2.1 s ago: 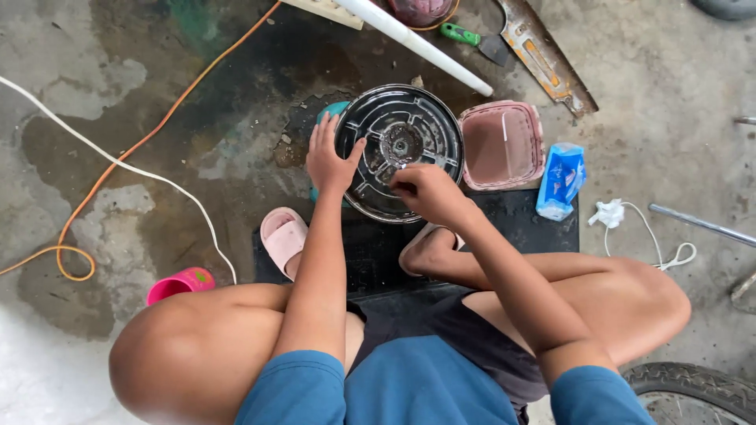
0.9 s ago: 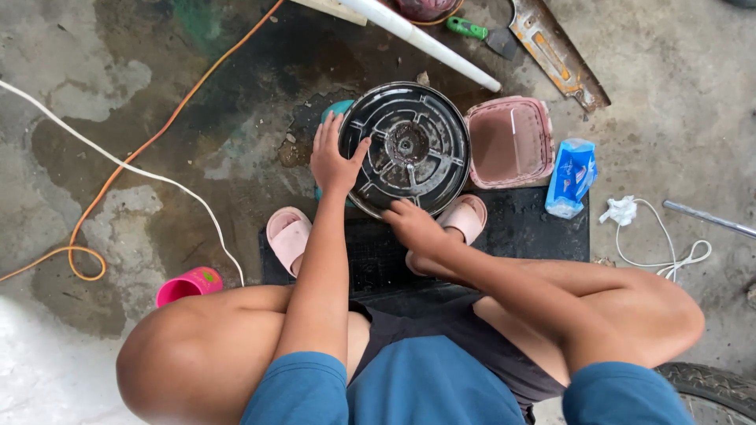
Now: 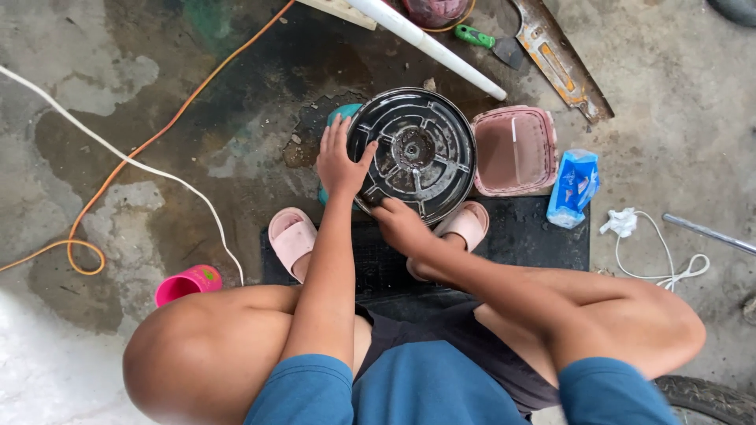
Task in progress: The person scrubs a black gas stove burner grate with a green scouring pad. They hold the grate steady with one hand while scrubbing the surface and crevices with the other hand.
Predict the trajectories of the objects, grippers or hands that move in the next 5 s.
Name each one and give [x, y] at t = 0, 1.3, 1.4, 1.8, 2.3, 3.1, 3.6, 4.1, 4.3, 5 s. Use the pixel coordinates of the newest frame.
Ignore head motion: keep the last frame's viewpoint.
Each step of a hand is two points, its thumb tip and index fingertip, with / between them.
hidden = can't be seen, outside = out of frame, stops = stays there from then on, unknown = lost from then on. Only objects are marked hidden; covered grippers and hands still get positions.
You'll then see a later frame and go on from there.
green scouring pad: hidden [387, 215] hidden hidden hidden [374, 206] hidden hidden hidden [378, 210]
right hand: [380, 218]/[377, 219] [388, 219]/[385, 220] [398, 222]/[394, 223] [390, 220]/[390, 222] [394, 222]/[391, 222] [378, 214]/[375, 214] [393, 223]/[388, 223] [377, 217]/[374, 217] [407, 225]/[406, 227] [380, 218]/[379, 219]

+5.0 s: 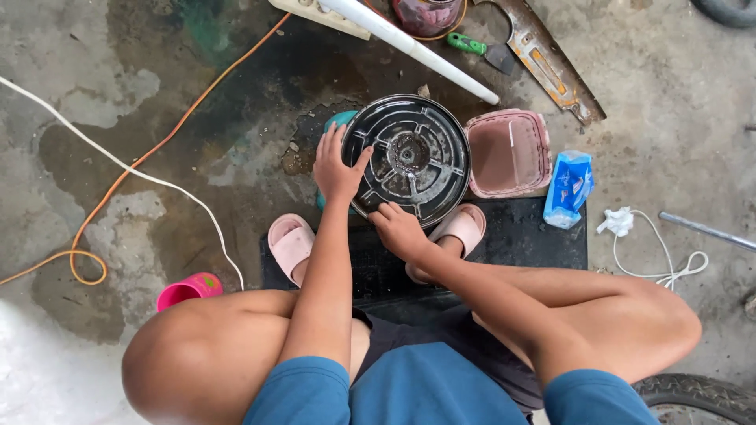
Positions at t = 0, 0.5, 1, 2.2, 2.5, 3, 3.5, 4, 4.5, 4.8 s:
right hand: [376, 221]/[376, 222] [373, 218]/[376, 222] [378, 222]/[381, 225] [394, 226]/[397, 230] [379, 222]/[382, 224] [382, 223]/[385, 227] [376, 219]/[382, 223] [365, 209]/[367, 213] [399, 228]/[398, 231] [389, 227]/[391, 229]

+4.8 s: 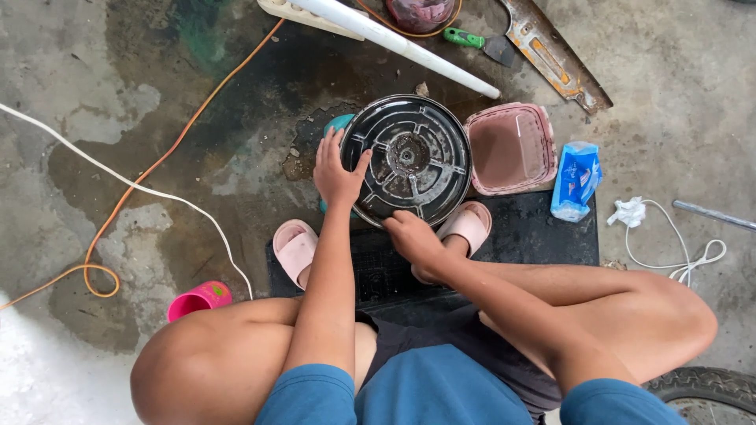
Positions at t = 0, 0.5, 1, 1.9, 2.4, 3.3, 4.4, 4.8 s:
right hand: [390, 228]/[392, 230] [398, 230]/[402, 232] [364, 216]/[368, 217] [378, 222]/[383, 223] [371, 219]/[373, 218] [391, 227]/[393, 228] [371, 219]/[372, 219] [392, 226]/[391, 227]

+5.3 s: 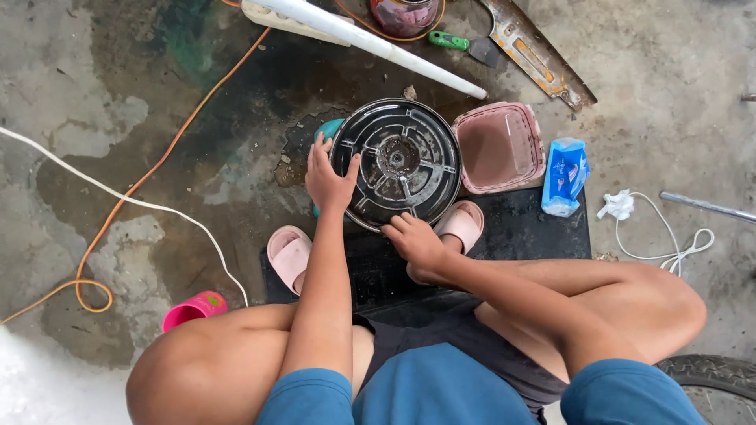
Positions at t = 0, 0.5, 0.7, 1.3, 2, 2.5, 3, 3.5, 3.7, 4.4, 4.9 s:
green scouring pad: hidden hidden hidden [367, 214] [394, 222] [393, 222] [392, 222] [379, 217] [376, 217] [369, 215] hidden
right hand: [387, 231]/[386, 231] [388, 233]/[386, 233] [366, 225]/[364, 224] [372, 224]/[370, 225] [394, 231]/[394, 234] [400, 233]/[400, 234] [394, 234]/[396, 234] [383, 228]/[385, 230] [395, 229]/[399, 232] [376, 229]/[376, 229] [379, 228]/[380, 228]

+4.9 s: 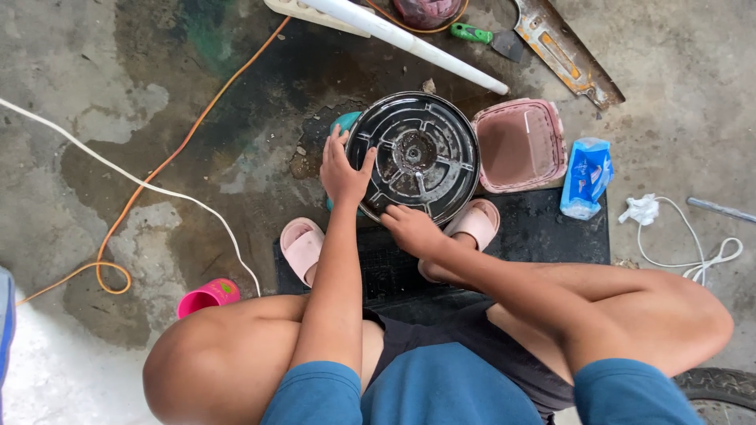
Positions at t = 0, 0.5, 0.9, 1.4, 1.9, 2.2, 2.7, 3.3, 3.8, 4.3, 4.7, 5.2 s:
right hand: [392, 225]/[393, 225] [394, 224]/[396, 225] [409, 228]/[409, 228] [406, 227]/[408, 229] [394, 225]/[392, 225] [386, 221]/[387, 222] [391, 222]/[392, 223] [403, 226]/[406, 228] [397, 225]/[399, 227] [386, 221]/[384, 222] [391, 222]/[391, 225] [384, 219]/[380, 219]

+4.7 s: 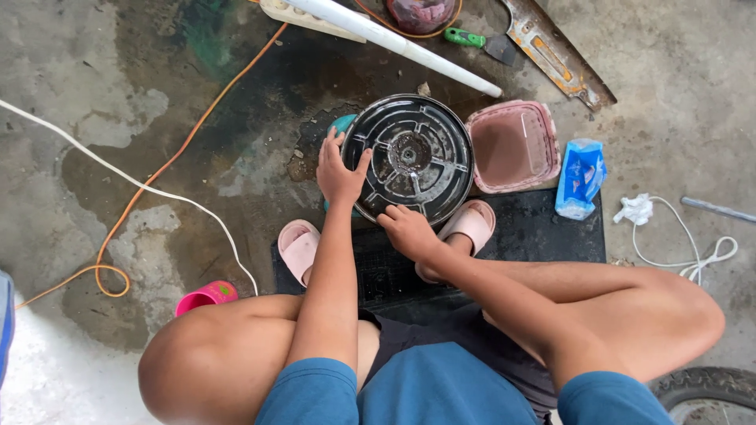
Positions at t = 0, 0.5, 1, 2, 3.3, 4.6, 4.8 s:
right hand: [388, 223]/[388, 225] [381, 220]/[377, 220] [379, 220]/[375, 219] [384, 222]/[379, 221] [375, 218]/[375, 218] [390, 226]/[390, 226] [373, 215]/[372, 217]

